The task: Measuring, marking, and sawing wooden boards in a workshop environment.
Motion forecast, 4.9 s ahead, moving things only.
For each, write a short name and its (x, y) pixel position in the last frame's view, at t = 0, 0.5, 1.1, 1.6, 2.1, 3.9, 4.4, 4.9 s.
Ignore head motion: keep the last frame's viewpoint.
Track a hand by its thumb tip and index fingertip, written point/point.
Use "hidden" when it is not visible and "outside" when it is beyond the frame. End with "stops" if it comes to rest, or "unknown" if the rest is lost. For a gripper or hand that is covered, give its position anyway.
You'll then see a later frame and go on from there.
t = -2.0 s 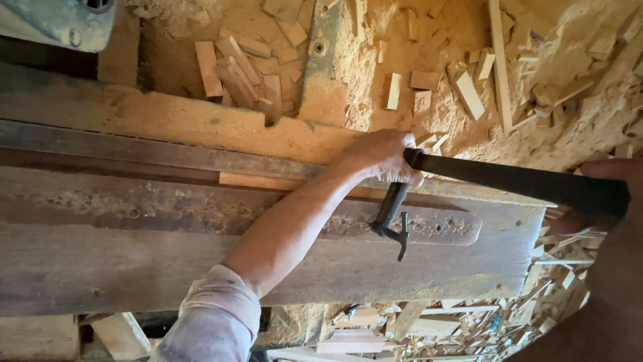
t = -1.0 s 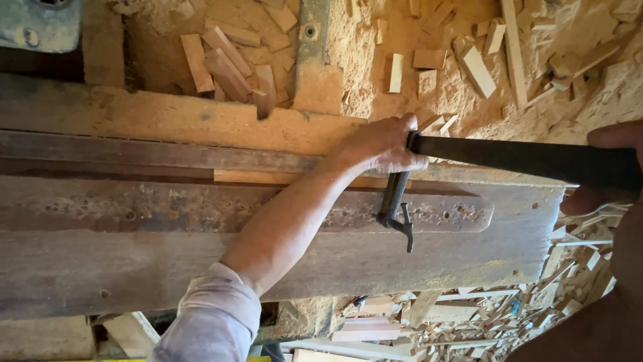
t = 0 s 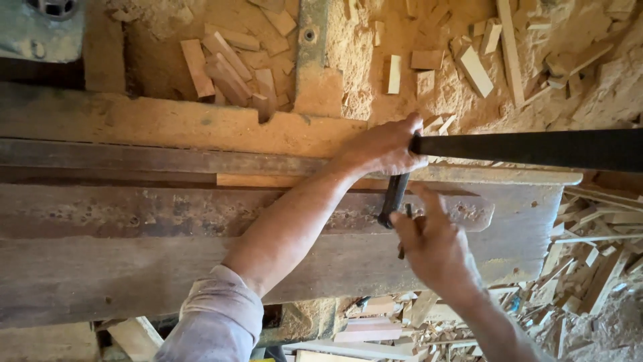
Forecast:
black metal bar clamp: (445, 146) (442, 145) (446, 149) (442, 149) (443, 149) (428, 150) (439, 152) (436, 145)
left hand: (426, 159)/(420, 108) (429, 150)/(419, 109) (428, 124)/(420, 114) (419, 170)/(424, 114) (428, 168)/(426, 118) (443, 114)/(435, 90) (440, 123)/(440, 102) (431, 117)/(425, 96)
right hand: (399, 214)/(414, 189) (397, 232)/(410, 222) (398, 211)/(402, 203) (408, 266)/(393, 226) (381, 223)/(403, 231) (362, 278)/(368, 255) (385, 219)/(393, 222) (382, 259)/(387, 226)

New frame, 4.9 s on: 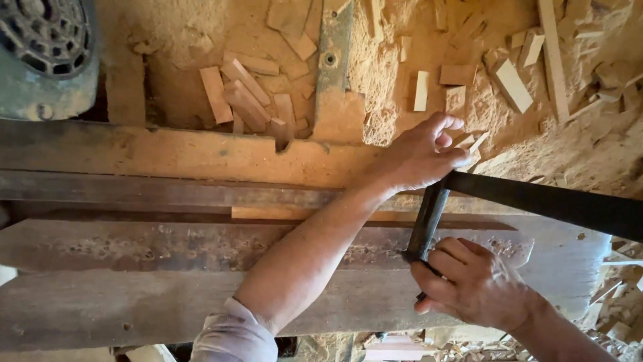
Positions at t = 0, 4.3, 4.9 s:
pale wooden board: (6, 274) (6, 274) outside
left hand: (467, 154)/(460, 126) outside outside
right hand: (410, 308)/(416, 271) outside outside

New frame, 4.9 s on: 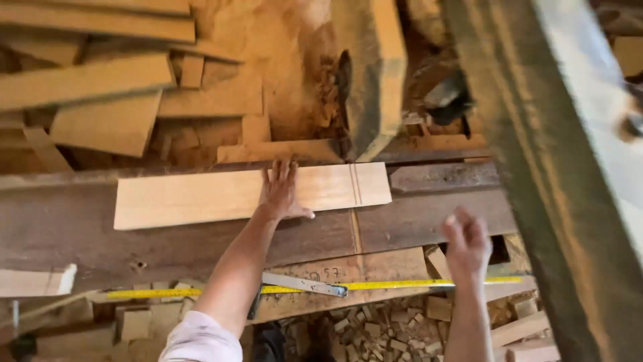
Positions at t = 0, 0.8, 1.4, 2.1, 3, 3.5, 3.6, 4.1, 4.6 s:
pale wooden board: (253, 195) (250, 186) (242, 189) (241, 190) (242, 190) (258, 191) (261, 189) (264, 188) (266, 189)
radial arm saw head with blade guard and handle: (377, 80) (377, 76) (380, 100) (384, 109) (390, 109) (384, 102) (383, 101) (376, 101) (375, 102)
right hand: (452, 219)/(459, 212) (450, 86)/(454, 86) (463, 129)/(469, 126) (468, 140)/(472, 139) (472, 143)/(480, 145) (451, 112)/(443, 136) (455, 107)/(444, 101) (447, 104)/(437, 93) (444, 103)/(432, 113)

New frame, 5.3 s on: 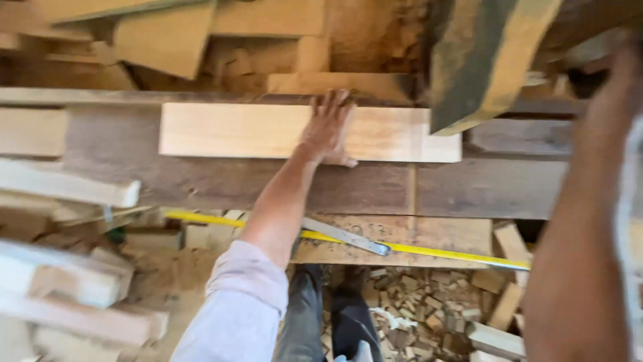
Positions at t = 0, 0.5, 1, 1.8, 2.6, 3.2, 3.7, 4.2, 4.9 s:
pale wooden board: (309, 132) (298, 132) (294, 133) (304, 128) (319, 124) (313, 127) stops
radial arm saw head with blade guard and handle: (487, 50) (491, 34) (493, 46) (484, 21) (480, 59) stops
red-capped pen: hidden hidden hidden hidden hidden (526, 207) (482, 183) stops
right hand: (622, 38)/(600, 64) (611, 87)/(627, 91) (608, 118)/(631, 117) (606, 17)/(583, 12) (428, 171)/(444, 157) (488, 224)/(481, 226) (463, 169)/(470, 167) (463, 166)/(467, 166) (463, 165)/(465, 164)

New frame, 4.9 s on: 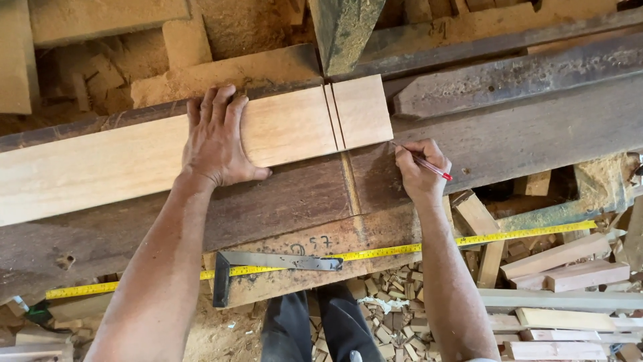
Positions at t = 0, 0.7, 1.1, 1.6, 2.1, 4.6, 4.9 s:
pale wooden board: (191, 151) (193, 150) (192, 151) (192, 151) (193, 150) (171, 193) (168, 163)
left hand: (267, 177)/(246, 103) (266, 178)/(246, 103) (267, 178)/(245, 103) (267, 179)/(245, 104) (268, 179)/(246, 103) (217, 190)/(208, 162) (207, 141)/(179, 133)
right hand: (401, 148)/(404, 147) (403, 150)/(405, 148) (402, 148)/(404, 147) (401, 149)/(404, 147) (401, 149)/(403, 147) outside (317, 313)/(321, 302)

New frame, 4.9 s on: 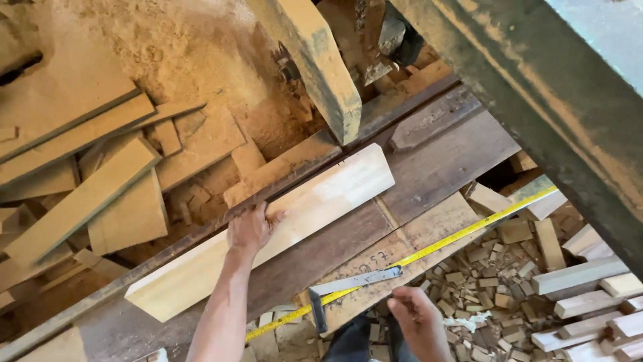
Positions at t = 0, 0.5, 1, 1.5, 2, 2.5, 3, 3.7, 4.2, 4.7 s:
pale wooden board: (265, 232) (274, 232) (272, 223) (275, 221) (279, 218) (277, 219) (278, 217) (270, 219) stops
radial arm saw head with blade guard and handle: (316, 60) (316, 60) (316, 60) (316, 60) (316, 60) (316, 60) (334, 71) (351, 86) (354, 88) (361, 100)
left hand: (286, 210)/(265, 213) (308, 237)/(273, 204) (309, 234)/(276, 188) (313, 232)/(280, 187) (317, 231)/(283, 185) (337, 215)/(298, 170) (337, 213)/(303, 167) stops
right hand: (394, 302)/(394, 296) (400, 287)/(400, 286) (397, 280)/(399, 282) (405, 267)/(405, 267) (411, 254)/(411, 253) (392, 58)/(412, 45) (401, 27)/(411, 28) (449, 71)/(456, 76) (454, 82)/(463, 80) (466, 95)/(479, 89)

